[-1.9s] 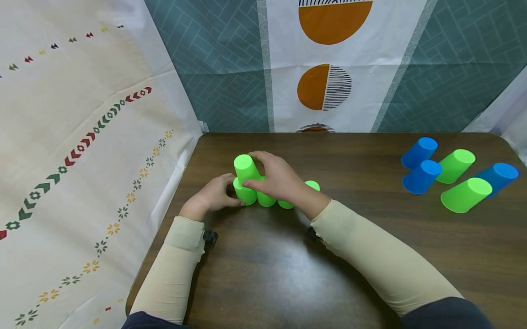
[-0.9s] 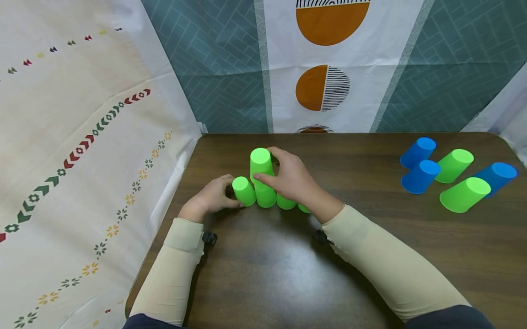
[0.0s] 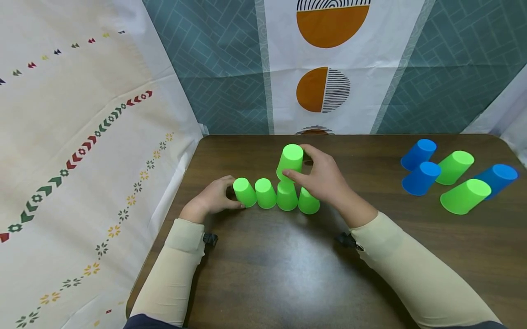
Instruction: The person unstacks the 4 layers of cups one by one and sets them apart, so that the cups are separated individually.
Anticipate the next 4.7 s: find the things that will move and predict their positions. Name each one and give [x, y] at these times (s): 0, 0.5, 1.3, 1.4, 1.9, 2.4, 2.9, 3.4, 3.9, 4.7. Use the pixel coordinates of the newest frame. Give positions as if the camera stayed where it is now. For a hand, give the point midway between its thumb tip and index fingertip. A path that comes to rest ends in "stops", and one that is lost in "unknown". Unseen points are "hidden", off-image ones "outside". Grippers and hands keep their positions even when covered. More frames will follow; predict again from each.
green plastic cup: [290, 162] [314, 160] [354, 164] [362, 165] [388, 173] [408, 179] [422, 192] [427, 202] stops
right hand: [286, 162] [310, 159] [353, 160] [360, 161] [386, 172] [408, 177] [421, 189] [427, 198] [428, 201] [419, 183]

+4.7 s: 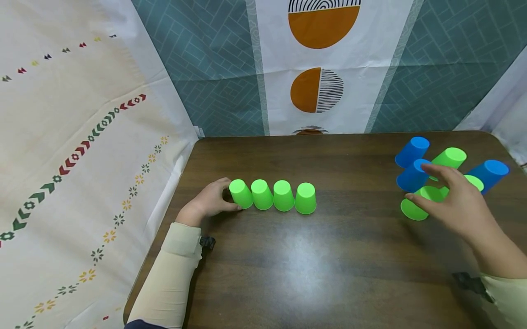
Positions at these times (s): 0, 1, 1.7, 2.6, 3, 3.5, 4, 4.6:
green plastic cup: [306, 198] [306, 198] [305, 198] [319, 192] [339, 190] [365, 195] [378, 195] [381, 196]
right hand: [413, 180] [334, 183] [303, 195] [316, 187] [337, 184] [362, 189] [375, 189] [378, 190]

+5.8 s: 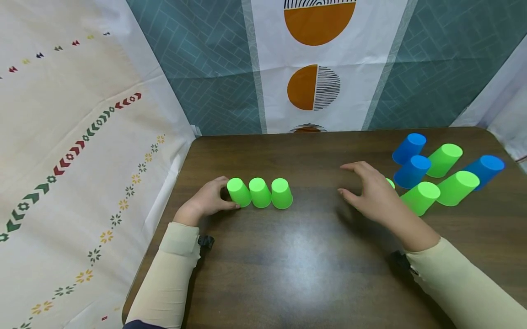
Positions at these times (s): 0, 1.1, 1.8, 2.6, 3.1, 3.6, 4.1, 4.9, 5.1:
green plastic cup: [282, 194] [281, 193] [290, 188] [335, 174] [345, 174] [353, 173] [355, 173] stops
right hand: [339, 179] [276, 190] [283, 184] [332, 170] [343, 167] [352, 166] [355, 165] [340, 161] [320, 167]

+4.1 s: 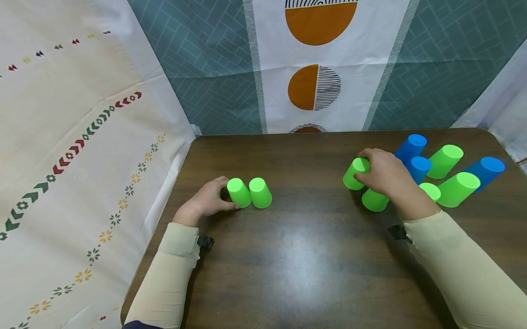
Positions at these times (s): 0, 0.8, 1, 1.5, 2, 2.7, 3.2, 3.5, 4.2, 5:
green plastic cup: [260, 193] [260, 193] [260, 193] [260, 193] [259, 192] [264, 191] [299, 187] [321, 192] [352, 210] [363, 215]
right hand: [356, 165] [340, 162] [321, 168] [276, 184] [259, 188] [259, 189] [296, 184] [320, 190] [352, 208] [363, 214]

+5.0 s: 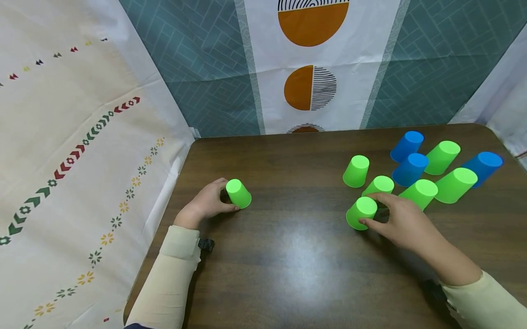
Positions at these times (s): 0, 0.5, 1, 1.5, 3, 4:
green plastic cup: [239, 194] [239, 192] [245, 190] [269, 189] [325, 198] [331, 202]
left hand: [234, 200] [237, 197] [242, 195] [266, 194] [323, 201] [329, 205]

